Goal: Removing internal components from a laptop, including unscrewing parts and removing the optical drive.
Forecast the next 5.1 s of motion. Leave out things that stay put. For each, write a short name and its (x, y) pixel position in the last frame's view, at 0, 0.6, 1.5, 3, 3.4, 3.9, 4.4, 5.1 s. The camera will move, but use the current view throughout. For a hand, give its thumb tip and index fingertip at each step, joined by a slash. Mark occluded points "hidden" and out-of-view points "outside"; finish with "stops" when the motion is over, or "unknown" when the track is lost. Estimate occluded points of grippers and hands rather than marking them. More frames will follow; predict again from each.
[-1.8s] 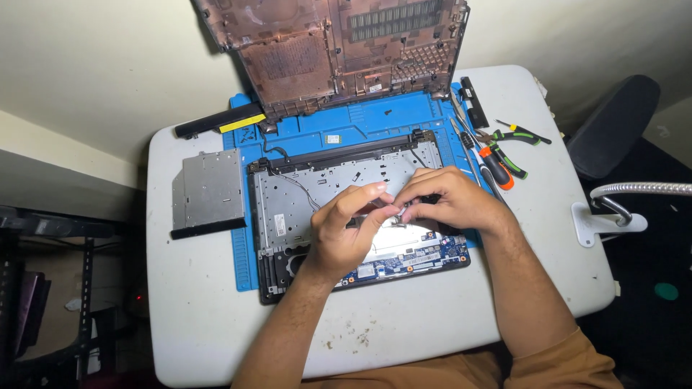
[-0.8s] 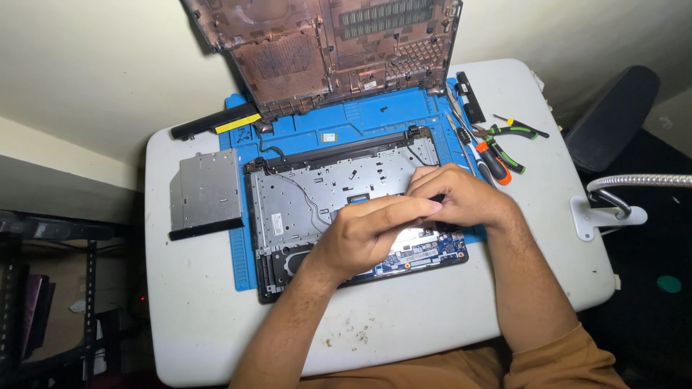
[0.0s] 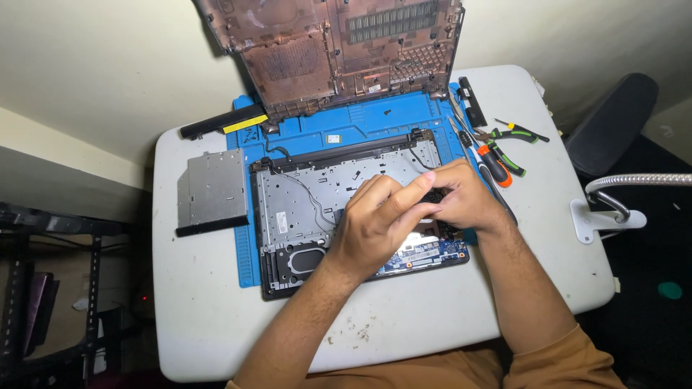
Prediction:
left hand: (428, 205)/(432, 175) (433, 208)/(437, 183) (431, 204)/(443, 186) (391, 187)/(386, 166) (410, 181)/(411, 165) (414, 176)/(430, 153) (422, 168)/(431, 142) (418, 175)/(426, 150)
right hand: (412, 208)/(419, 205) (412, 218)/(422, 187) (422, 205)/(424, 176) (392, 196)/(389, 183) (402, 185)/(396, 186) (407, 187)/(411, 185) (409, 179)/(435, 142) (403, 186)/(426, 146)

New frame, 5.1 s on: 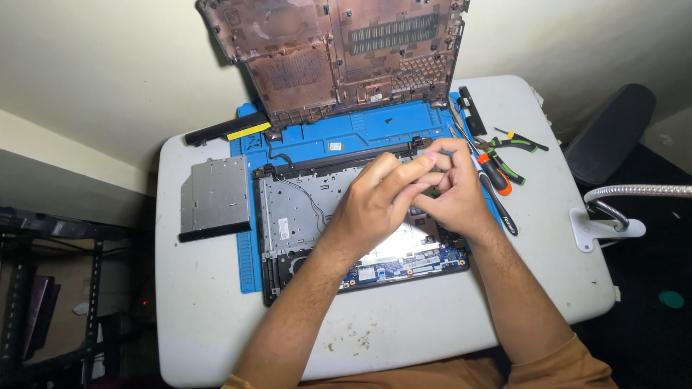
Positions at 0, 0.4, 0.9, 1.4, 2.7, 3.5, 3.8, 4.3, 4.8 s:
left hand: (420, 184)/(428, 160) (427, 185)/(440, 166) (424, 183)/(436, 165) (423, 182)/(437, 164) (386, 206)/(386, 184) (387, 220)/(397, 202) (390, 217)/(389, 189) (389, 216)/(391, 196) (390, 219)/(400, 203)
right hand: (406, 194)/(429, 155) (416, 190)/(421, 160) (416, 189)/(423, 160) (418, 190)/(423, 165) (372, 217)/(390, 198) (372, 225)/(389, 191) (379, 215)/(388, 198) (380, 237)/(396, 189) (394, 217)/(393, 201)

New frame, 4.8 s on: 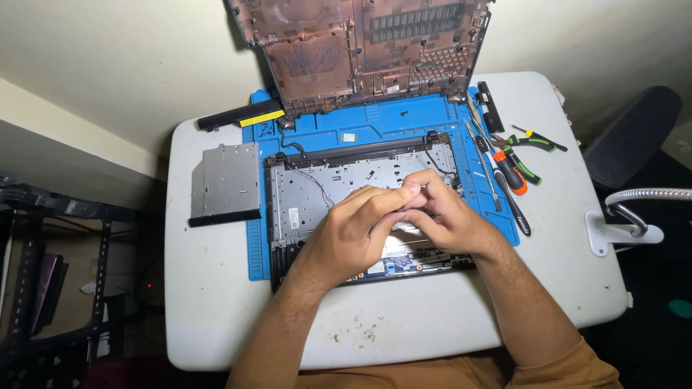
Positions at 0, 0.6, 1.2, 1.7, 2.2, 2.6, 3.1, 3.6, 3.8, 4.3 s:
blue-capped precision screwdriver: hidden hidden hidden (334, 202) (297, 199) (296, 199) (300, 200) stops
left hand: (406, 212)/(418, 196) (408, 215)/(423, 204) (409, 215)/(423, 205) (332, 193)/(296, 169) (264, 174)/(238, 163) (264, 174)/(236, 162) (267, 175)/(240, 164) stops
right hand: (407, 210)/(407, 195) (404, 213)/(404, 195) (402, 216)/(398, 192) (434, 215)/(435, 193) (442, 250)/(441, 209) (437, 247)/(433, 210) (435, 250)/(429, 219) (444, 243)/(436, 224) (439, 245)/(435, 224) (442, 250)/(430, 222)

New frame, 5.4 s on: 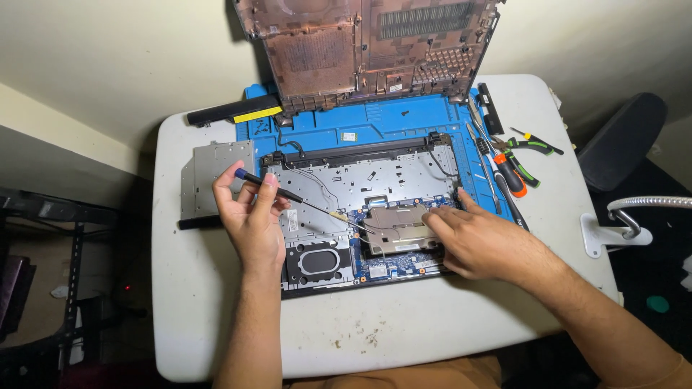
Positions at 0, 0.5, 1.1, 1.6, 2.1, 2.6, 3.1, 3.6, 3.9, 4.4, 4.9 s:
blue-capped precision screwdriver: (304, 202) (295, 200) (198, 184) (182, 183) (188, 183) (183, 184) (185, 184) (193, 186) (198, 196) (207, 194) (210, 196)
silver and black metal heatsink plate: (402, 229) (404, 229) (391, 135) (276, 152) (300, 122) (250, 150) (238, 166) (264, 171) (385, 157) (515, 131) (511, 132)
left hand: (269, 176)/(239, 164) (260, 178)/(232, 166) (152, 194)/(152, 196) (136, 194)/(144, 199) (143, 191)/(152, 196) (137, 191)/(146, 197) (136, 191)/(145, 195) (149, 191)/(157, 195) (157, 194)/(160, 197) (171, 189)/(168, 187) (177, 186)/(176, 182)
right hand: (446, 259)/(432, 225) (499, 233)/(438, 210) (424, 163)/(408, 170) (300, 163)/(292, 157) (330, 111)/(325, 103) (287, 147)/(278, 144) (256, 188)/(264, 167) (296, 186)/(293, 177) (423, 190)/(417, 168) (545, 159)/(541, 146) (542, 158)/(539, 144)

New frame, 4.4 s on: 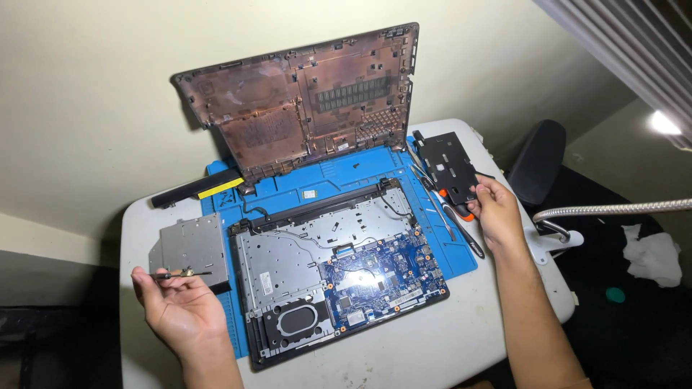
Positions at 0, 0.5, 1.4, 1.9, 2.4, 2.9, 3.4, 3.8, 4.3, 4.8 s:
blue-capped precision screwdriver: (175, 274) (178, 276) (190, 272) (197, 271) (202, 270) stops
left hand: (137, 276)/(134, 274) (143, 272)/(142, 268) (152, 271)/(151, 262) (154, 269)/(152, 261) (155, 267)/(155, 262) stops
right hand: (480, 187)/(475, 177) (478, 186)/(473, 175) (426, 233)/(426, 222) (377, 279)/(384, 264) (369, 277)/(376, 270) (374, 255)/(382, 255) (380, 240)/(375, 236) (408, 315)/(390, 238) (417, 315)/(401, 248) (414, 315)/(400, 254)

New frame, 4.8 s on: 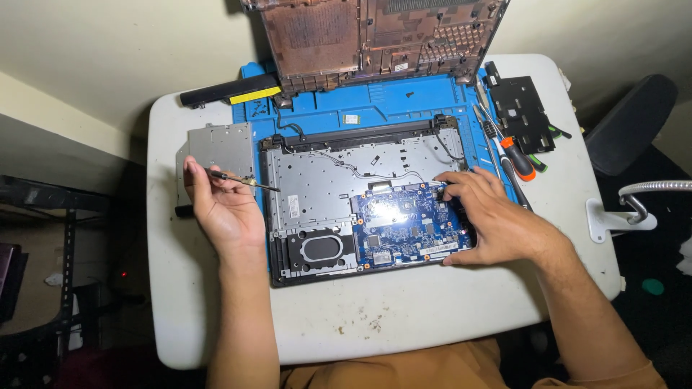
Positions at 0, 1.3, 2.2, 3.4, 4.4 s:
blue-capped precision screwdriver: (236, 179) (245, 185) (245, 188) (290, 207) (324, 198)
left hand: (188, 165)/(187, 162) (196, 163)/(194, 154) (200, 165)/(194, 156) (274, 161)/(271, 128) (377, 192)/(374, 188)
right hand: (446, 268)/(447, 202) (440, 262)/(461, 205) stops

